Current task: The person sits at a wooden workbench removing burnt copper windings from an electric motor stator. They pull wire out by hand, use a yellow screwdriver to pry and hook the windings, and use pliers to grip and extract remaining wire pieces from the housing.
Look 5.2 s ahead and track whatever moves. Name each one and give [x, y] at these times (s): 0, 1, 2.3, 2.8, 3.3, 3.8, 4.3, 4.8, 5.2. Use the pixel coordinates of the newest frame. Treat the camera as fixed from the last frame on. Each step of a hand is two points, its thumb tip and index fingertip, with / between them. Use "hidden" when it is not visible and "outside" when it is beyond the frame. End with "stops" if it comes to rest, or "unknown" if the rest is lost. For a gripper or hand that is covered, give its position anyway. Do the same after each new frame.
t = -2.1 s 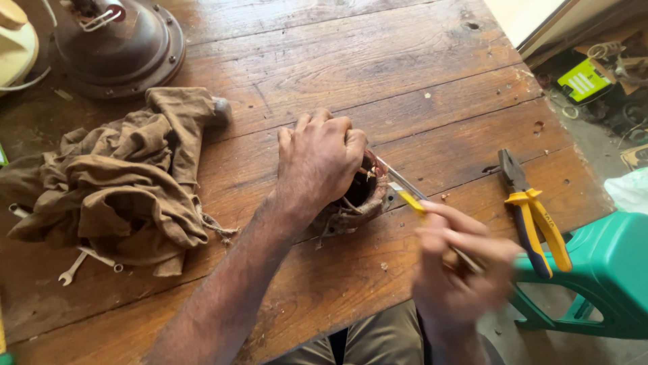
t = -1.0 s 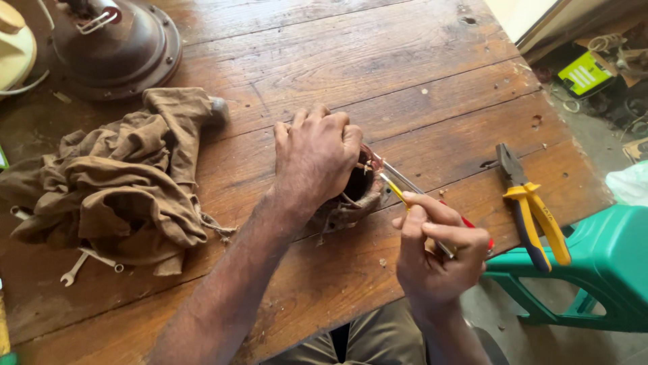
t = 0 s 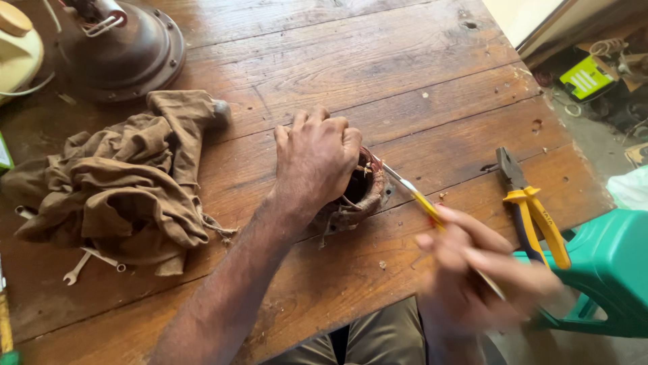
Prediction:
yellow screwdriver: [446, 229] [438, 222] [417, 208] [432, 218] [432, 209] [424, 217] [421, 219] [423, 213] [433, 213]
right hand: [437, 225]/[469, 235] [439, 216]/[472, 230] [437, 210]/[465, 223] [435, 218]/[462, 225] [420, 204]/[455, 202] [411, 209]/[432, 215] [404, 215]/[427, 220] [407, 212]/[431, 215] [419, 199]/[438, 204]

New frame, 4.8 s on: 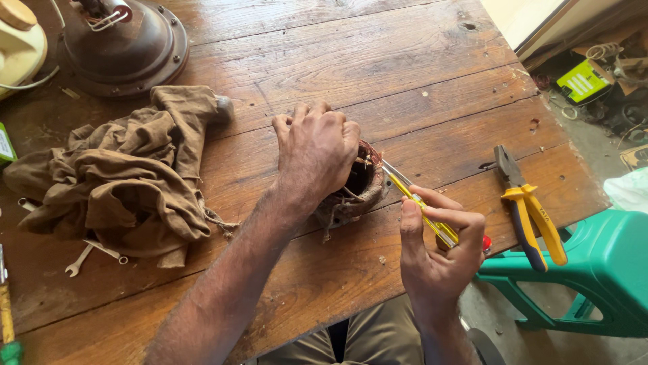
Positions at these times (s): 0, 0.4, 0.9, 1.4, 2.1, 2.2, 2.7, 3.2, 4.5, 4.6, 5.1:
yellow screwdriver: [421, 207] [432, 206] [415, 191] [410, 192] [440, 183] [439, 182] [435, 175] [450, 185] [420, 214] [420, 215] [434, 213]
right hand: [406, 206]/[429, 209] [418, 193]/[436, 197] [401, 177]/[418, 184] [396, 174]/[411, 180] [425, 173]/[449, 172] [424, 173]/[446, 173] [419, 164]/[436, 168] [436, 179]/[461, 177] [403, 199]/[420, 210] [403, 200]/[418, 211] [423, 208]/[440, 216]

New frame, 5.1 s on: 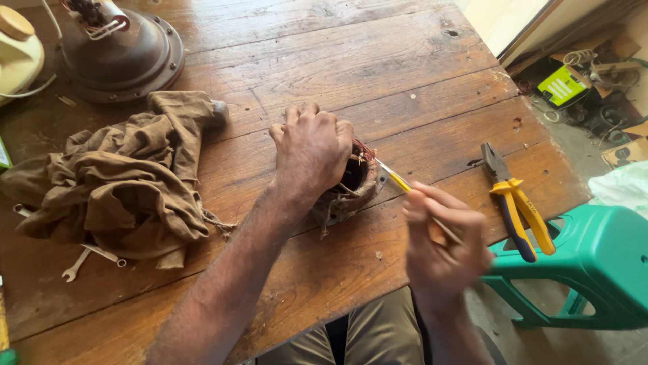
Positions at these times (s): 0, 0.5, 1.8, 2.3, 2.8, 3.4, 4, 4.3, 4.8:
yellow screwdriver: [424, 207] [427, 205] [410, 195] [462, 218] [416, 195] [414, 197] [409, 196] [404, 194] [448, 207]
left hand: [343, 127]/[330, 136] [338, 133]/[330, 140] [337, 139]/[332, 135] [336, 130]/[322, 135] stops
right hand: [414, 202]/[431, 209] [415, 198]/[434, 198] [408, 192]/[429, 197] [424, 199]/[445, 205] [409, 205]/[429, 213] [408, 193]/[427, 206] [409, 186]/[426, 196] [408, 196]/[423, 204] [427, 196]/[442, 211]

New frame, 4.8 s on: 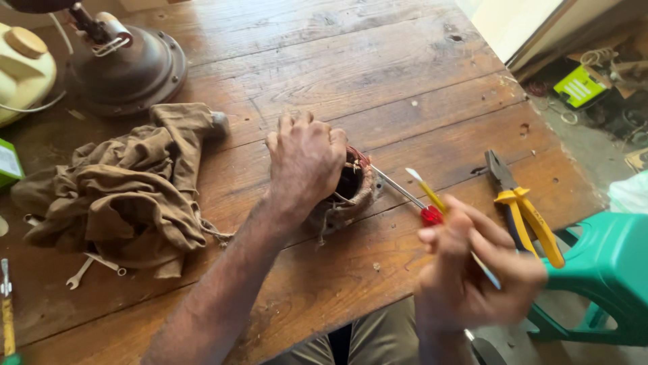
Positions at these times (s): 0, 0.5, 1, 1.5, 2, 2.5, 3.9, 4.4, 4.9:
yellow screwdriver: [448, 217] [447, 239] [478, 248] [471, 262] [508, 225] [464, 196] [456, 240] [422, 234] [448, 264]
motor stator with copper windings: [341, 189] [338, 189] [330, 200] [329, 207] [333, 199] [351, 196] [346, 204] stops
left hand: [334, 140]/[325, 141] [332, 139]/[325, 144] [325, 146]/[319, 152] [322, 148]/[314, 159] [328, 146]/[320, 154] [342, 141]/[333, 151] [353, 153]/[351, 160] stops
right hand: [426, 205]/[441, 221] [442, 236]/[469, 243] [482, 259]/[509, 271] [488, 268]/[485, 260] [496, 234]/[510, 236] [438, 201]/[444, 180] [463, 236]/[497, 247] [429, 236]/[464, 244] [405, 227]/[441, 237]

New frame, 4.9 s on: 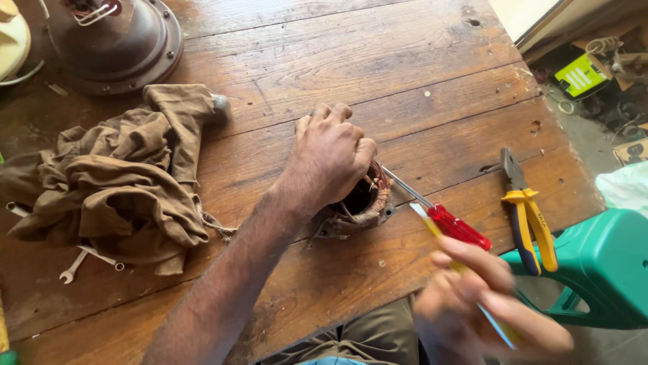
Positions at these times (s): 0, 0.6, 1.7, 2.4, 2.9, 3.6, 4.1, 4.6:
yellow screwdriver: [461, 270] [434, 238] [431, 239] [429, 235] [430, 231] [433, 237] [429, 237] [421, 256]
right hand: [418, 230]/[455, 241] [420, 227]/[451, 235] [416, 230]/[439, 233] [411, 236]/[409, 205] [414, 237]/[405, 198] [417, 240]/[422, 218] [416, 243]/[426, 218] [406, 258]/[410, 231]

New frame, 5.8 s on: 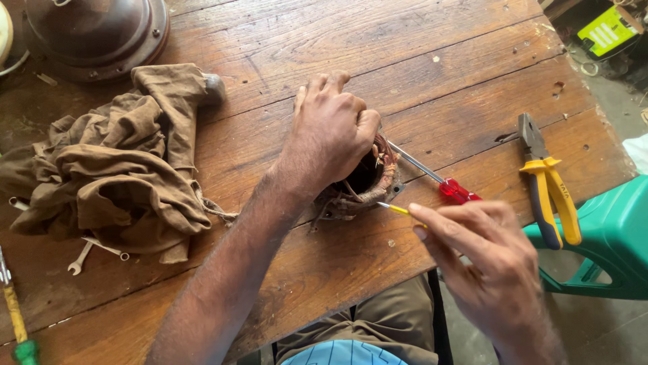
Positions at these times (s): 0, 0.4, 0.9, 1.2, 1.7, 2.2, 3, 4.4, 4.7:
yellow screwdriver: [423, 218] [423, 204] [420, 195] [413, 201] [410, 201] [414, 205] [422, 204] [408, 209] [408, 209]
left hand: [363, 116]/[360, 127] [365, 113]/[354, 123] [365, 114]/[353, 127] [364, 116]/[354, 132] [367, 117]/[356, 133] [364, 118]/[351, 134] [363, 122]/[353, 139] [368, 118]/[353, 131] [371, 117]/[356, 132]
right hand: [417, 236]/[415, 204] [425, 211]/[423, 185] [414, 204]/[408, 186] [413, 208]/[410, 192] [410, 204]/[408, 194] [396, 207]/[405, 196] [495, 137]/[477, 171] [496, 146]/[477, 193] [492, 142]/[477, 199]

